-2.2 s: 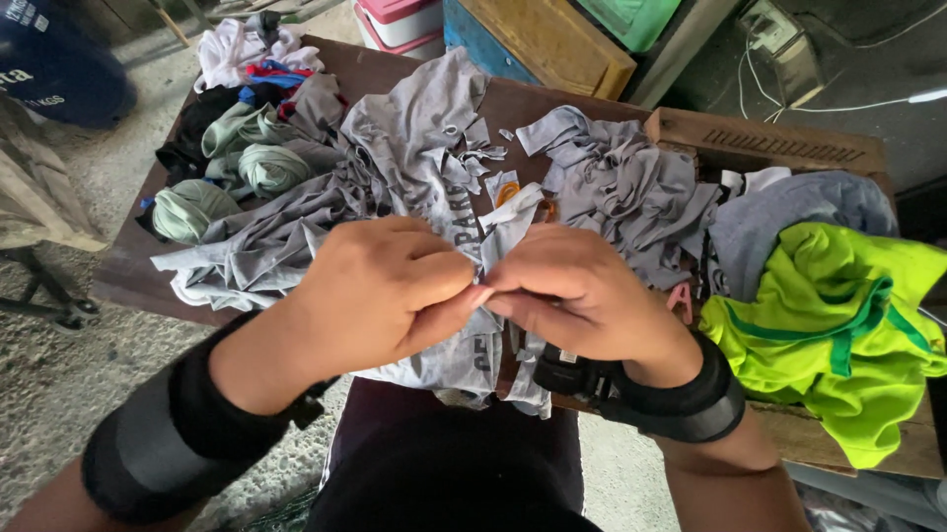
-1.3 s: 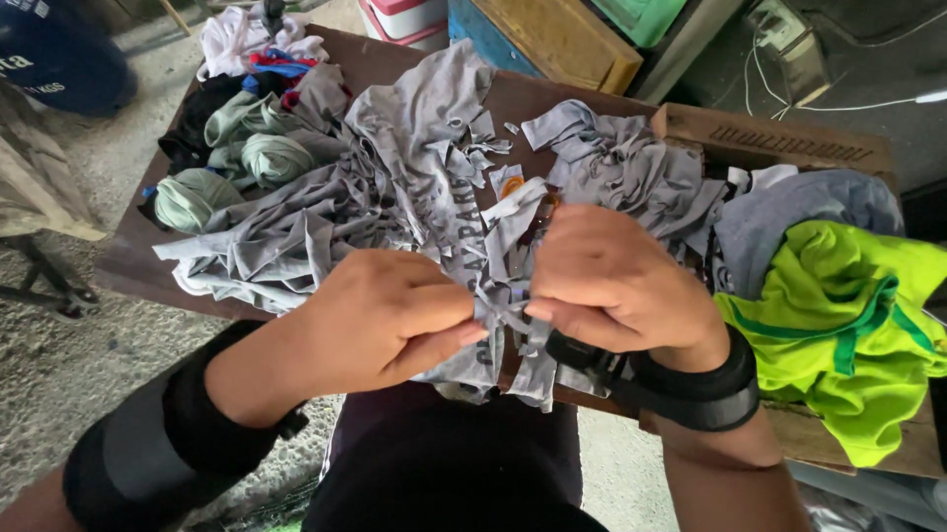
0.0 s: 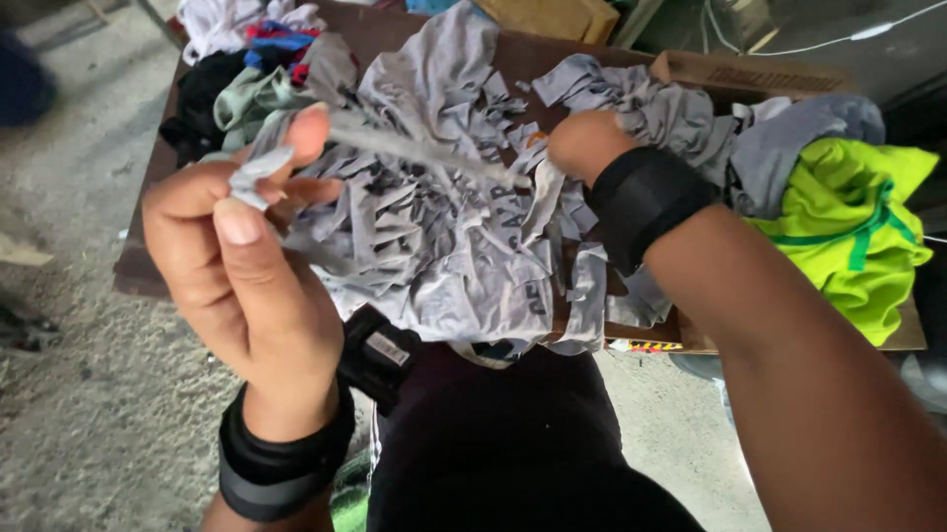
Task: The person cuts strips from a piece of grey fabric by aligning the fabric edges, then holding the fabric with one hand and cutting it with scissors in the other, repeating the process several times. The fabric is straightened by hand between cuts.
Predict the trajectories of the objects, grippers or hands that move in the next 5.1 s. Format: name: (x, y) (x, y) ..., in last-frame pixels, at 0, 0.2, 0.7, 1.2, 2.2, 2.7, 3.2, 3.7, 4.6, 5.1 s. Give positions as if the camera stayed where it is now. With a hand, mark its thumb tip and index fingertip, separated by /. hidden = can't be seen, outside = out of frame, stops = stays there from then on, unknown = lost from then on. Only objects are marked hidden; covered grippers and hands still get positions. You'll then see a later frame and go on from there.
orange-handled scissors: (539, 145) (530, 145) (566, 174) (625, 29) (586, 77) (588, 83) (577, 102) (573, 129) (570, 139) (570, 140)
long grey fabric strip: (363, 139) (355, 144) (398, 130) (531, 145) (577, 88) (565, 112) (504, 120) (506, 98) (503, 112) (490, 111)
left hand: (233, 215)/(249, 203) (253, 221)/(269, 202) (305, 167)/(325, 166) (486, 131)/(488, 122) (564, 78)/(580, 69) (556, 108)/(557, 122) (464, 84)/(478, 94) (491, 108)/(487, 122) (501, 113)/(498, 134) (488, 120)/(486, 139)
right hand: (573, 158)/(572, 156) (577, 157)/(578, 152) (585, 163)/(582, 154) outside/(727, 14) (633, 113)/(666, 65) (648, 137)/(633, 71) (642, 180)/(621, 94) (623, 202)/(592, 123) (622, 211)/(585, 137) (623, 210)/(592, 139)

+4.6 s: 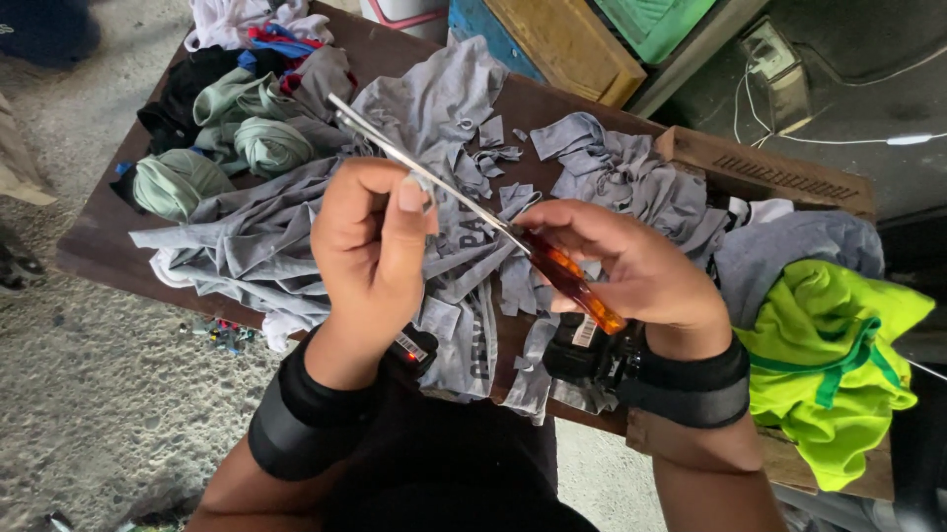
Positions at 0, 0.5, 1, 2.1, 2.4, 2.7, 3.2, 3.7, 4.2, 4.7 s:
orange-handled scissors: (496, 223) (497, 223) (518, 188) (529, 175) (568, 164) (532, 175) (510, 197) (506, 206) (523, 223) (526, 176)
long grey fabric strip: (419, 186) (409, 181) (432, 187) (528, 242) (530, 240) (500, 229) (416, 181) (423, 190) (412, 197) (416, 204)
left hand: (413, 187)/(413, 206) (403, 191)/(403, 208) (423, 198)/(429, 194) (506, 253)/(530, 233) (521, 254)/(525, 238) (498, 234)/(496, 226) (407, 194)/(401, 195) (413, 199)/(407, 190) (413, 201)/(401, 189) (415, 212)/(419, 196)
right hand: (548, 304)/(522, 219) (551, 302)/(528, 224) (556, 276)/(551, 181) (539, 242)/(564, 179) (550, 236)/(584, 167) (549, 261)/(566, 172) (540, 269)/(548, 170) (535, 274)/(539, 192) (550, 285)/(551, 220) (555, 242)/(557, 174)

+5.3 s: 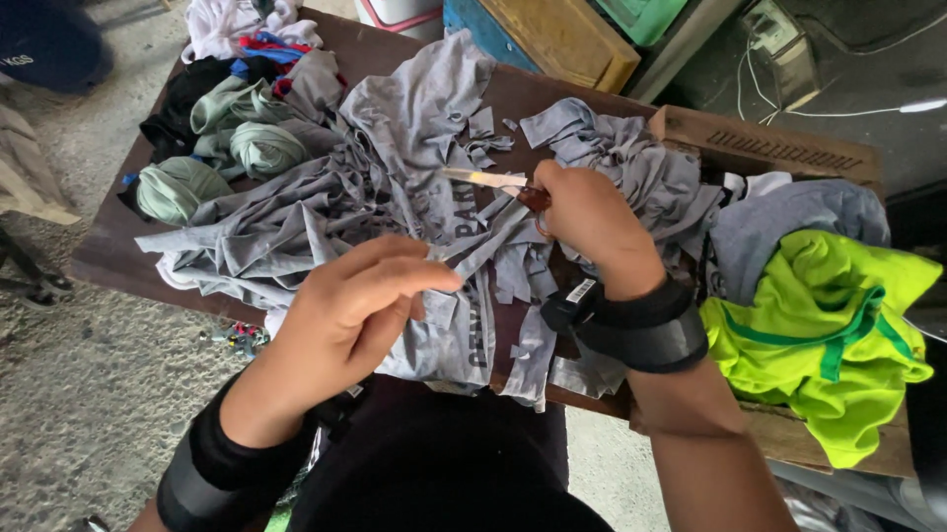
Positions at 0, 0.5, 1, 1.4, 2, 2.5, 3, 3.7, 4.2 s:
long grey fabric strip: (466, 263) (506, 257) (448, 75) (509, 244) (383, 134) (414, 179) (520, 250) (517, 174) (478, 209)
left hand: (405, 297)/(452, 277) (464, 316)/(523, 283) (183, 126)/(170, 81) (463, 247)/(468, 171) (100, 94)/(148, 115) (99, 88)/(143, 110) (430, 271)/(444, 205) (412, 196)/(417, 168) (440, 236)/(456, 206)
right hand: (543, 217)/(544, 190) (496, 285)/(434, 215) (612, 165)/(616, 142) (536, 229)/(516, 213) (583, 197)/(569, 171) (624, 187)/(615, 153) (578, 203)/(568, 207) (639, 148)/(651, 90) (569, 183)/(575, 128)

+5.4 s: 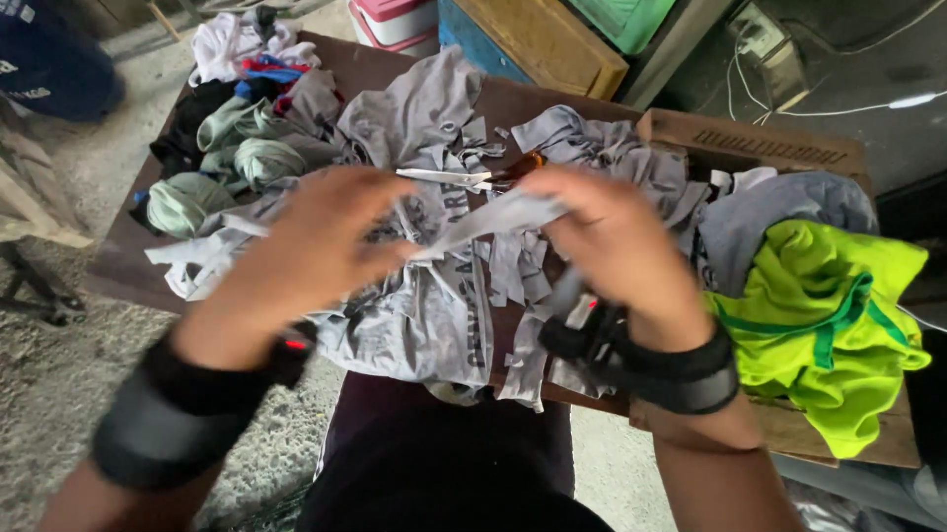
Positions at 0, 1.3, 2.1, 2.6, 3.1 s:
long grey fabric strip: (481, 222) (513, 228) (501, 231) stops
left hand: (413, 252)/(409, 190) (500, 262)/(514, 270) (487, 250)/(491, 250) (489, 254)/(485, 252) (479, 262)/(467, 261)
right hand: (548, 216)/(529, 182) (534, 215)/(531, 205) (516, 232)/(512, 213) (505, 229)/(510, 216) (523, 206)/(527, 198)

